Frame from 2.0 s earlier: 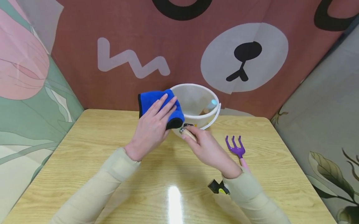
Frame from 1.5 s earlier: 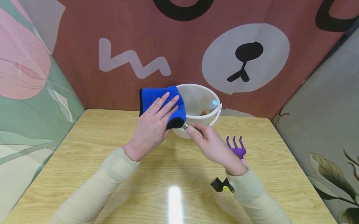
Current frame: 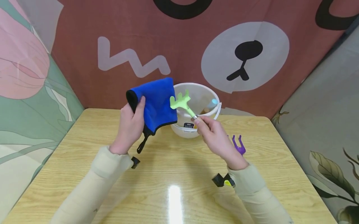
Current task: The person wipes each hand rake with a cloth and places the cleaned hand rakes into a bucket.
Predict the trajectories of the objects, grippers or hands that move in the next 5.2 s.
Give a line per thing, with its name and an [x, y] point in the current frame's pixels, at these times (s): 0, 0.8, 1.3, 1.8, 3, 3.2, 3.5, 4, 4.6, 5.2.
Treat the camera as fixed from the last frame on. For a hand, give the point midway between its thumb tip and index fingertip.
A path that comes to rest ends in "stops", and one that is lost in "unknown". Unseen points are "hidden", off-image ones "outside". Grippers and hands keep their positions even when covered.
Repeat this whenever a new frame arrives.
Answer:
blue cloth with black trim: [154, 104] [165, 118] [173, 122] [174, 123] [161, 112] [160, 110] [158, 106] [157, 103] [156, 104] [157, 109]
green hand rake with wooden handle: [192, 113] [181, 120] [180, 120] [178, 121] [179, 125] [178, 126] [177, 128] [176, 130] [177, 128] [177, 125]
left hand: [148, 100] [149, 106] [160, 112] [161, 114] [145, 103] [144, 102] [147, 101] [148, 99] [144, 98] [143, 102]
right hand: [195, 121] [185, 127] [184, 127] [183, 129] [184, 137] [183, 138] [183, 140] [181, 141] [182, 139] [182, 136]

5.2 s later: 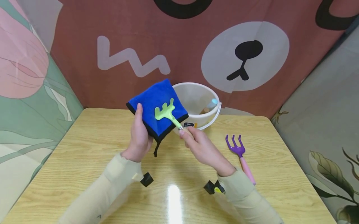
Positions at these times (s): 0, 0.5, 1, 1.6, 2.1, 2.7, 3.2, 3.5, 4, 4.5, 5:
blue cloth with black trim: [157, 108] [161, 114] [166, 117] [172, 120] [170, 119] [163, 111] [160, 108] [158, 107] [154, 106] [144, 103] [144, 109]
green hand rake with wooden handle: [177, 124] [178, 122] [178, 120] [182, 118] [180, 119] [178, 121] [177, 123] [175, 125] [174, 128] [184, 119] [205, 96]
left hand: [143, 102] [147, 105] [154, 109] [169, 118] [163, 115] [153, 110] [153, 108] [153, 107] [147, 105] [133, 104] [134, 106]
right hand: [182, 136] [181, 134] [182, 133] [184, 129] [183, 131] [181, 134] [180, 135] [179, 136] [179, 139] [188, 129] [213, 104]

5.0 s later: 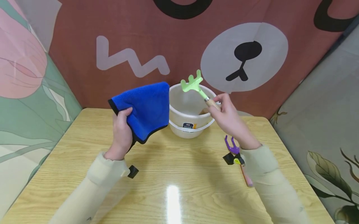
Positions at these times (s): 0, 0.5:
green hand rake with wooden handle: [204, 96] [209, 80]
right hand: [213, 104] [219, 84]

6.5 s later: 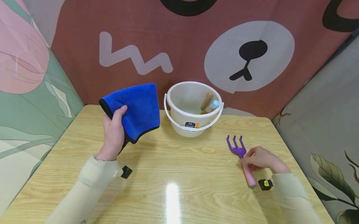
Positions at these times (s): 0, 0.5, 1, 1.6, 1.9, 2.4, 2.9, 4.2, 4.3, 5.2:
blue cloth with black trim: [135, 110] [135, 110] [135, 110] [135, 110] [135, 110] [135, 109] [136, 110] [136, 107] [135, 106] [144, 105]
purple hand rake with pink handle: [242, 157] [242, 158] [245, 151] [246, 143] [246, 140] [247, 133] [250, 123] [225, 118] [222, 119] [193, 125]
left hand: [125, 103] [125, 103] [124, 102] [124, 102] [124, 102] [124, 102] [125, 102] [128, 102] [127, 102] [141, 104]
right hand: [246, 162] [245, 167] [247, 157] [246, 147] [245, 145] [248, 136] [251, 127] [225, 124] [221, 125] [193, 132]

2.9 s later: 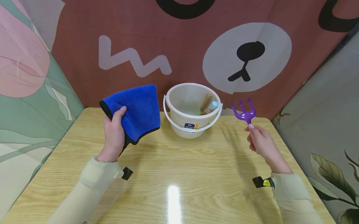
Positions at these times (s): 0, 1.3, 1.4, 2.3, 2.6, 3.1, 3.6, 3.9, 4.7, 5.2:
blue cloth with black trim: [135, 111] [135, 109] [134, 107] [143, 107] [146, 107] [161, 111] [164, 116] [166, 119] [171, 122] [167, 120]
purple hand rake with pink handle: [249, 123] [223, 119] [220, 119] [191, 125] [184, 126] [179, 128] [181, 130] [183, 131] [184, 129] [180, 132]
left hand: [124, 104] [127, 104] [126, 103] [140, 106] [146, 107] [171, 121] [175, 126] [175, 129] [178, 131] [173, 124]
right hand: [250, 127] [223, 124] [220, 125] [192, 133] [185, 133] [179, 135] [180, 135] [182, 137] [183, 133] [179, 137]

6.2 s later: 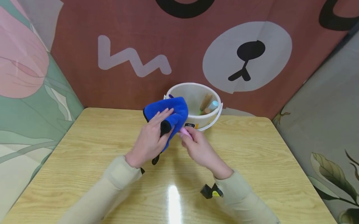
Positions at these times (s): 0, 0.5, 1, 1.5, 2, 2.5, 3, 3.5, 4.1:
blue cloth with black trim: [167, 118] [170, 124] [144, 108] [150, 106] [157, 107] [166, 114] [157, 107] [152, 108] [134, 101]
purple hand rake with pink handle: [181, 129] [184, 128] [182, 125] [178, 127] [178, 128] [185, 126] [178, 124] [183, 124] [187, 121]
left hand: [175, 120] [175, 129] [135, 101] [145, 98] [172, 118] [177, 124] [168, 112] [142, 99] [120, 96]
right hand: [180, 135] [183, 134] [183, 133] [179, 135] [178, 136] [181, 128] [178, 132] [184, 131] [188, 129]

